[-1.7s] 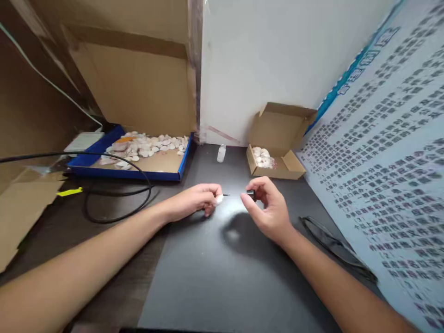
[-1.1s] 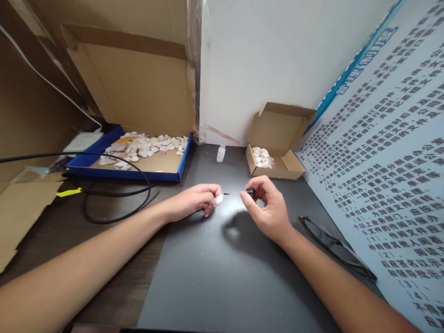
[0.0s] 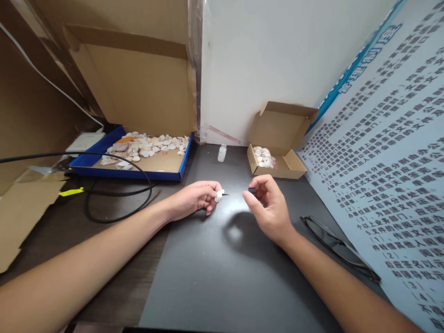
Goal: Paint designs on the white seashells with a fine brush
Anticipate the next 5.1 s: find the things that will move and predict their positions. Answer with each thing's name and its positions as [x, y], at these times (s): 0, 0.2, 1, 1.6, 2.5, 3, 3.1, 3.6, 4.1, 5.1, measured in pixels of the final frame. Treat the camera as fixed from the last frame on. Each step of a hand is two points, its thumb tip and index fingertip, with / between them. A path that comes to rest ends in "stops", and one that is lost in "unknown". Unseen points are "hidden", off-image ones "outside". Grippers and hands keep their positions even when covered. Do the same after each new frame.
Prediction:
right hand: [244, 193]/[250, 190] [242, 194]/[250, 192] [241, 199]/[250, 195] [241, 198]/[251, 196] [239, 199]/[248, 197] [237, 199]/[246, 198] [237, 199]/[246, 199] [238, 201]/[247, 200] [239, 199]/[250, 200] [241, 196]/[251, 198]

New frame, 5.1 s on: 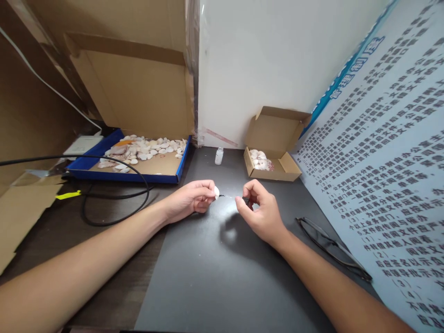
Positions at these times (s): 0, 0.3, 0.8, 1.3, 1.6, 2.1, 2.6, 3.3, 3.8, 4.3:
fine brush with black cap handle: [240, 199] [241, 192] [238, 197] [237, 195] [234, 192] [237, 189] [237, 191] [238, 196] stops
left hand: [218, 196]/[209, 198] [218, 195]/[211, 198] [217, 194]/[214, 196] [213, 194]/[210, 195] [213, 189]/[207, 193] [218, 186]/[210, 193] [218, 191]/[213, 194] [220, 193]/[213, 194] [219, 187]/[213, 189] [220, 187]/[213, 191]
right hand: [237, 199]/[247, 200] [239, 195]/[247, 192] [234, 200]/[243, 196] [235, 198]/[243, 195] [237, 190]/[240, 192] [238, 186]/[242, 189] [237, 189]/[242, 194] [237, 198]/[244, 197] stops

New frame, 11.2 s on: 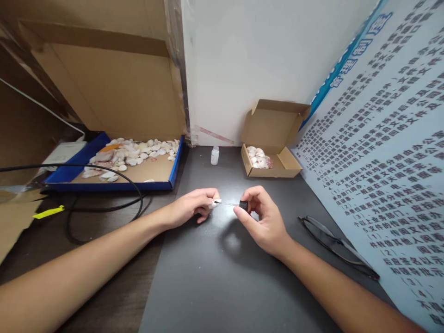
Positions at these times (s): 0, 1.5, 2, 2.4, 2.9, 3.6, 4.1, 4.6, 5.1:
right hand: [236, 208]/[243, 202] [235, 206]/[242, 202] [234, 207]/[241, 201] [236, 203]/[246, 203] [235, 201]/[244, 205] [235, 201]/[240, 204] [237, 199]/[244, 204] stops

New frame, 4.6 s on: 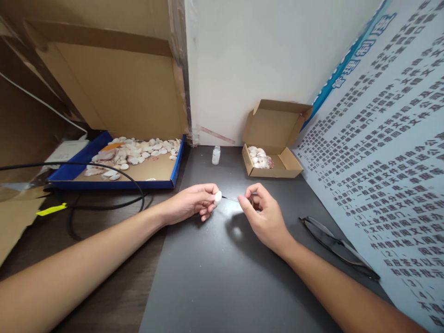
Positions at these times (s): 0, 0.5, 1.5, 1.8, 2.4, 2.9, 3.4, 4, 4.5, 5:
right hand: [239, 197]/[246, 202] [240, 198]/[247, 202] [242, 196]/[247, 202] [236, 200]/[240, 203] [235, 200]/[243, 204] [235, 202]/[241, 204] [241, 200]/[247, 203] [234, 210]/[246, 207] stops

